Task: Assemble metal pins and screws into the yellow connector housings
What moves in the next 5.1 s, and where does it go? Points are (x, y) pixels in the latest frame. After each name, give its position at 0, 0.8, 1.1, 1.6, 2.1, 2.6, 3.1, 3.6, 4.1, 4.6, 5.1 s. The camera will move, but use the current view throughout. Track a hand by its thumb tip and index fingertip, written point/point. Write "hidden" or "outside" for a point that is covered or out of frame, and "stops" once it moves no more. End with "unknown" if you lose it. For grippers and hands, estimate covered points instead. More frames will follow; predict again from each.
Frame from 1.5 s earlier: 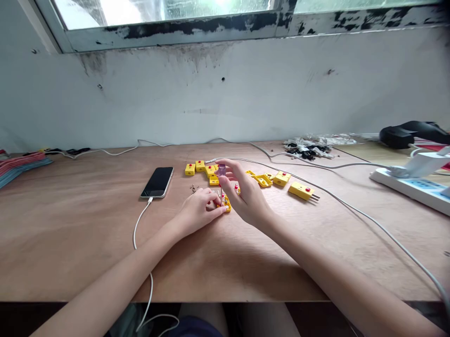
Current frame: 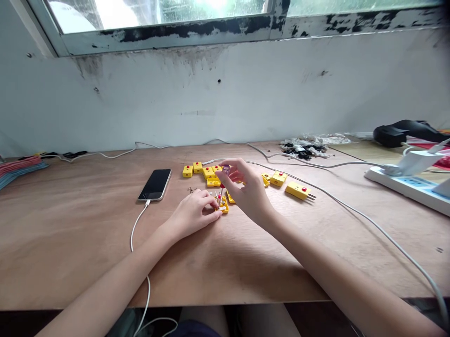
purple and red screwdriver: (224, 182) (224, 177) (221, 179) (221, 178) (229, 176) (234, 174) (228, 179) (237, 176) (234, 178) (234, 180) (231, 179)
left hand: (220, 211)/(219, 213) (194, 196)/(195, 196) (201, 202)/(203, 200) (201, 198)/(201, 197) (211, 198)/(209, 198) (212, 199)/(211, 200) (213, 206)/(211, 208) (221, 209)/(221, 207) (222, 208)/(223, 210) stops
right hand: (218, 172)/(219, 168) (219, 176)/(218, 176) (219, 178)/(216, 178) (223, 175)/(218, 171) (233, 164)/(230, 160) (239, 158)/(237, 154) (229, 168)/(225, 163) (237, 162)/(232, 157) (233, 164)/(229, 162) (233, 165)/(227, 165) (226, 168)/(223, 167)

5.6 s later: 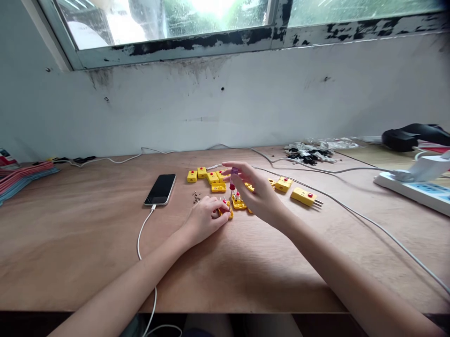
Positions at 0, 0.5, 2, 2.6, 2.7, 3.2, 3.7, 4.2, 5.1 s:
right hand: (232, 176)/(221, 168) (230, 173)/(223, 168) (232, 173)/(220, 163) (229, 173)/(225, 169) (231, 173)/(223, 168) (230, 174)/(220, 169) (229, 175)/(221, 168) (230, 174)/(222, 172) (225, 174)/(231, 175)

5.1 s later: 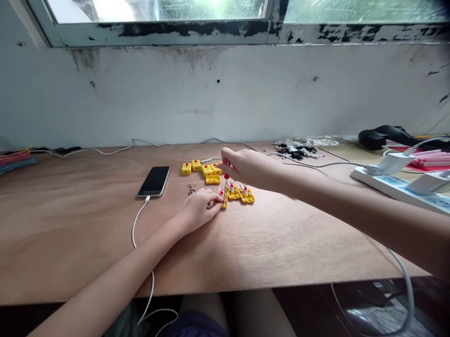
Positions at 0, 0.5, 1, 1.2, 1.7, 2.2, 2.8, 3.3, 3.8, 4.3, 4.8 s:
right hand: (220, 165)/(226, 166) (224, 172)/(232, 175) (230, 174)/(236, 180) (227, 175)/(233, 181) (225, 177)/(230, 180) (221, 177)/(233, 182) (222, 173)/(227, 176) (217, 175)/(227, 172) (219, 161)/(213, 165) (219, 164)/(216, 165) (220, 160)/(213, 162)

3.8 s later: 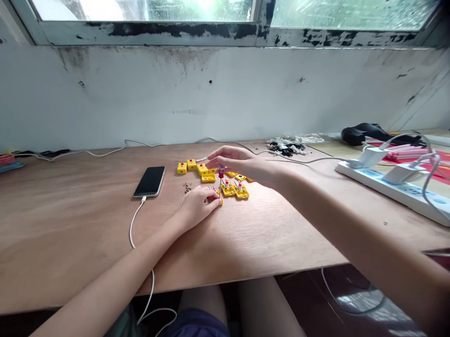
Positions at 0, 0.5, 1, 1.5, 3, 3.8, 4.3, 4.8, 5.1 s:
left hand: (220, 199)/(218, 205) (220, 199)/(219, 205) (220, 199)/(219, 204) (220, 200)/(219, 206) (219, 199)/(219, 205) (227, 193)/(227, 193) unknown
right hand: (215, 158)/(209, 162) (215, 161)/(212, 162) (215, 157)/(209, 159) (217, 162)/(211, 162) (220, 160)/(217, 158) (222, 161)/(216, 155) (222, 162)/(216, 157) stops

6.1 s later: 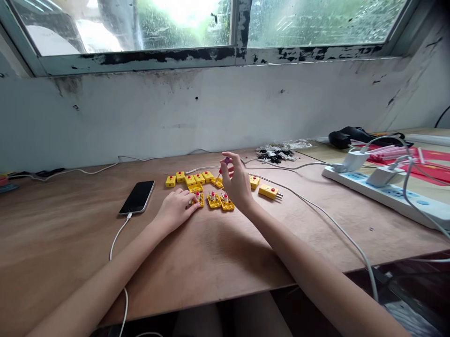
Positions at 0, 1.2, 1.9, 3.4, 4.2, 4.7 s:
purple and red screwdriver: (222, 170) (208, 185) (203, 187) (220, 175) stops
left hand: (200, 204)/(197, 206) (186, 199)/(187, 199) (193, 209)/(194, 208) (205, 201)/(203, 202) (213, 206)/(214, 207) (214, 206)/(214, 208)
right hand: (223, 162)/(222, 156) (206, 178)/(201, 174) (204, 177)/(201, 173) (219, 165)/(216, 161) stops

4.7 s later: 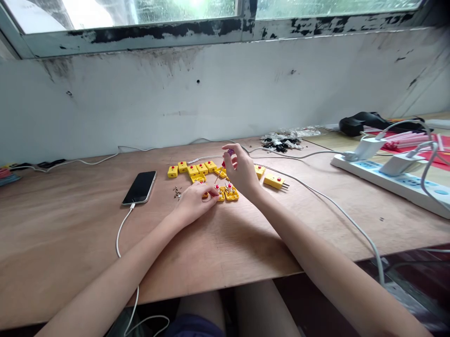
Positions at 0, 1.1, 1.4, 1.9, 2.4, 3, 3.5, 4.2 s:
purple and red screwdriver: (224, 165) (224, 169) (224, 170) (226, 168) (225, 169) (225, 168) (220, 175) (216, 179)
open yellow connector housing with pins: (219, 195) (220, 195) (220, 195) (220, 195) (221, 195) (220, 194) (222, 202) (222, 208)
left hand: (217, 196)/(218, 198) (216, 196)/(216, 198) (218, 197)/(216, 200) (215, 194)/(215, 197) (217, 196)/(215, 200) (219, 197)/(216, 199) (219, 206)/(217, 209) (217, 213)/(219, 216)
right hand: (226, 153)/(222, 151) (220, 158)/(216, 155) (220, 157)/(216, 155) (221, 156)/(217, 154) (220, 158)/(216, 155) (220, 157)/(216, 155) (213, 166)/(210, 164) (210, 170)/(206, 168)

